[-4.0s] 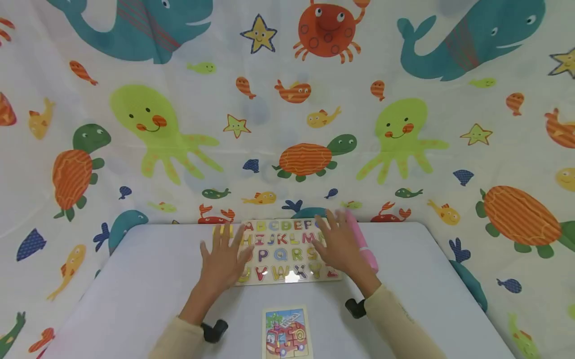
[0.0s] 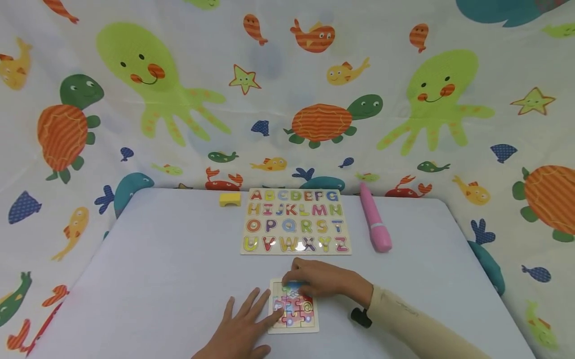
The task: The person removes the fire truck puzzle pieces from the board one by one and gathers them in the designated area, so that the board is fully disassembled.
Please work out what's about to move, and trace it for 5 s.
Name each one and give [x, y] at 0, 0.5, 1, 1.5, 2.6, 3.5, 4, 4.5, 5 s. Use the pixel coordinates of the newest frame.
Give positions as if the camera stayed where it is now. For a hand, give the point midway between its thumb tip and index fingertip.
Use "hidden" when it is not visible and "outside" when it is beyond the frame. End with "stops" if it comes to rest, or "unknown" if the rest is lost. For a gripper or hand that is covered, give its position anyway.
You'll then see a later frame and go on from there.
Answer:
puzzle piece with sky, greenery and ladder: [292, 287] [292, 287] [316, 268] [346, 273] hidden [349, 277] stops
blue corner puzzle piece with ladder: [305, 288] [305, 288] [305, 288] [305, 288] [302, 290] [352, 274] [367, 277] stops
right hand: [285, 292] [284, 292] [312, 272] [343, 275] [293, 291] [346, 275] [362, 276] [323, 282] [279, 310]

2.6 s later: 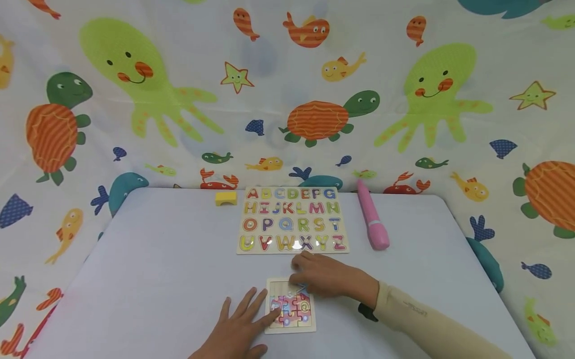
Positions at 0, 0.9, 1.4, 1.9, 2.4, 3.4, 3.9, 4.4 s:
blue corner puzzle piece with ladder: [302, 289] [353, 271] [368, 274] stops
puzzle piece with truck windshield: [275, 303] [275, 303] [275, 303] [275, 303] [278, 304] [310, 291] [334, 299] hidden
right hand: [293, 290] [346, 273] [362, 273] [323, 281] [280, 310] [308, 293] [331, 299] [312, 296]

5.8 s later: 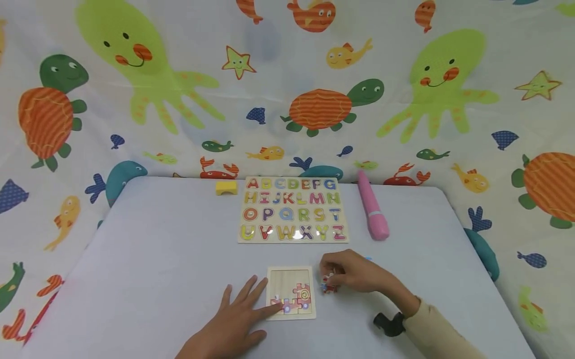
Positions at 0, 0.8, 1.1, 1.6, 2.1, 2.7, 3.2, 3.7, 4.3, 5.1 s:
red and blue truck body puzzle piece: [329, 280] [350, 286] [349, 286] hidden hidden [353, 285] stops
puzzle piece with yellow hose reel: [304, 293] [304, 293] [304, 293] [304, 293] [304, 292] [375, 285] stops
right hand: [319, 283] [343, 283] [341, 283] [294, 292] [296, 291] [369, 290] [361, 283] [316, 286] [275, 306] [273, 304]

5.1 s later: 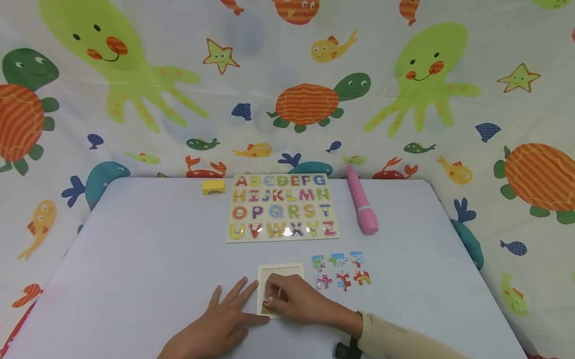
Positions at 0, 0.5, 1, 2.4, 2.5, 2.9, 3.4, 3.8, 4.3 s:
puzzle piece with truck front bumper: [268, 303] [330, 306] [326, 305] hidden hidden [327, 304] [327, 304] [327, 304] hidden
puzzle piece with truck front wheel: [281, 304] [281, 304] [281, 304] [279, 303] [279, 304] [342, 303] [344, 302] [344, 305] hidden
right hand: [264, 304] [325, 304] [319, 303] [273, 307] [277, 305] [339, 304] [339, 304] [310, 288] [283, 304]

